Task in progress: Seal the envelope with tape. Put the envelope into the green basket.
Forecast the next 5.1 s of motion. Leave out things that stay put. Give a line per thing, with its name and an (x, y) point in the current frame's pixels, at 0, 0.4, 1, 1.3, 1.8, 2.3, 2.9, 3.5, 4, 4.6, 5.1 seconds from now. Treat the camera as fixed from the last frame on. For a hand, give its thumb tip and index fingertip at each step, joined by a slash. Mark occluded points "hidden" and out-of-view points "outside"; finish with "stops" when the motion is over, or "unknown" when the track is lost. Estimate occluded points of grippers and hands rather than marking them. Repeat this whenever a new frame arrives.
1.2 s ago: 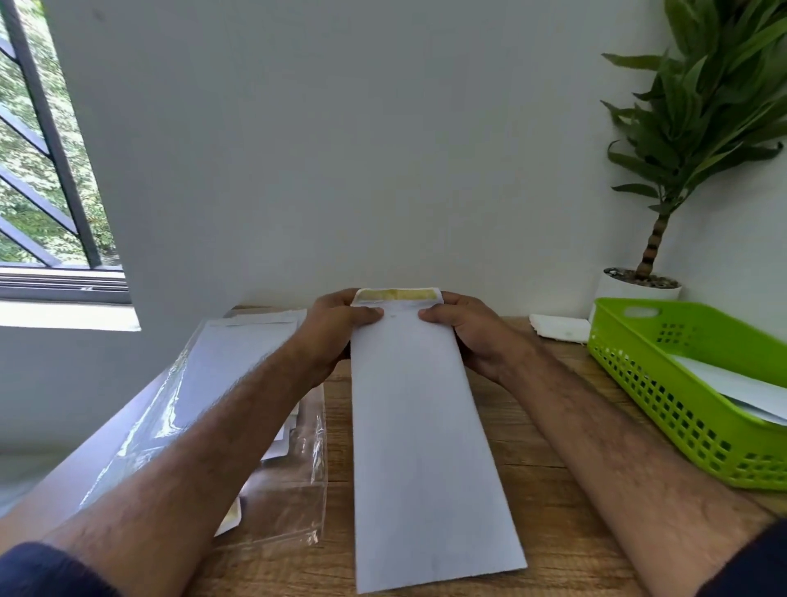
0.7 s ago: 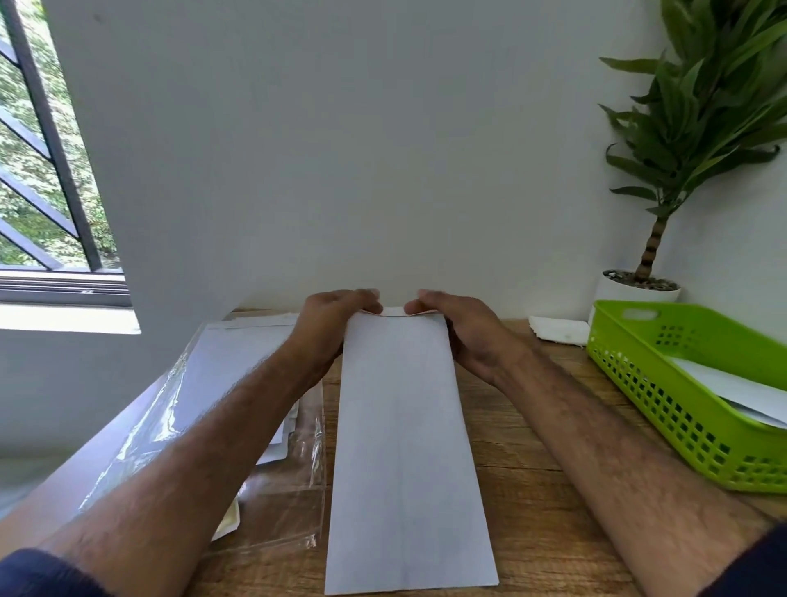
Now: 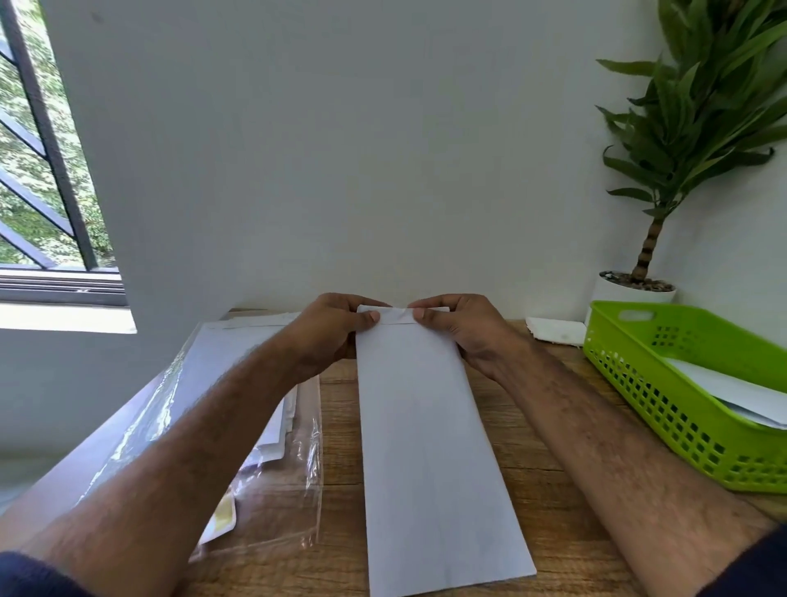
long white envelope: (428, 437) (410, 420) (465, 377) (600, 322) outside (749, 388) (757, 398) outside stops
black pen with blue cap: hidden hidden (603, 437) (603, 437) (603, 437) (603, 437) (603, 437) (603, 437) hidden hidden (633, 483)
left hand: (376, 316)/(390, 316) (371, 300)/(380, 295) (464, 320)/(454, 290) (588, 271)/(570, 274) (768, 275)/outside (640, 396)/(675, 359) (655, 432)/(681, 361) (561, 382)/(581, 324) (329, 399)/(346, 350) (604, 499)/(628, 463) (633, 497)/(633, 489)
right hand: (413, 314)/(410, 310) (409, 318)/(408, 308) (559, 215)/(539, 240) (745, 212)/(710, 204) outside outside outside/(769, 403) (753, 374)/(702, 333) (526, 383)/(526, 346) (687, 514)/(647, 511) outside

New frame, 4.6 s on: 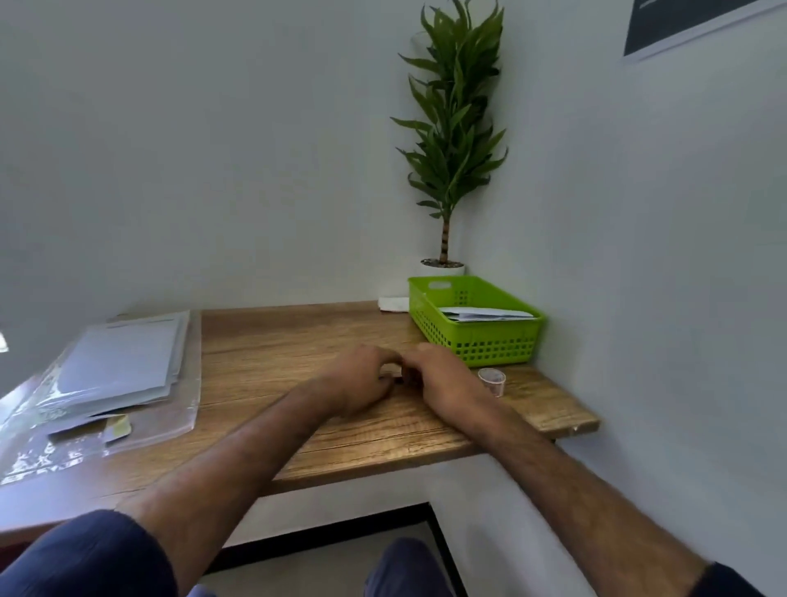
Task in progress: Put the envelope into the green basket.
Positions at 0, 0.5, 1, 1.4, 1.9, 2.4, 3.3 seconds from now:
black pen with blue cap: hidden (422, 381) (493, 378) (486, 376) (483, 373) (493, 372) (493, 372)
small roll of tape: (491, 382) (494, 383) (522, 385) (518, 379) (513, 377) (499, 379) hidden
left hand: (385, 379)/(403, 360) (400, 374)/(406, 374) (489, 369)/(484, 372) (460, 372)/(460, 372) (459, 368)/(457, 372) (254, 339)/(246, 318) (78, 422)/(68, 391)
right hand: (424, 376)/(407, 380) (487, 373)/(494, 382) (513, 394)/(523, 401) (513, 383)/(509, 377) (503, 377)/(504, 372) (354, 358)/(370, 310) (86, 419)/(123, 382)

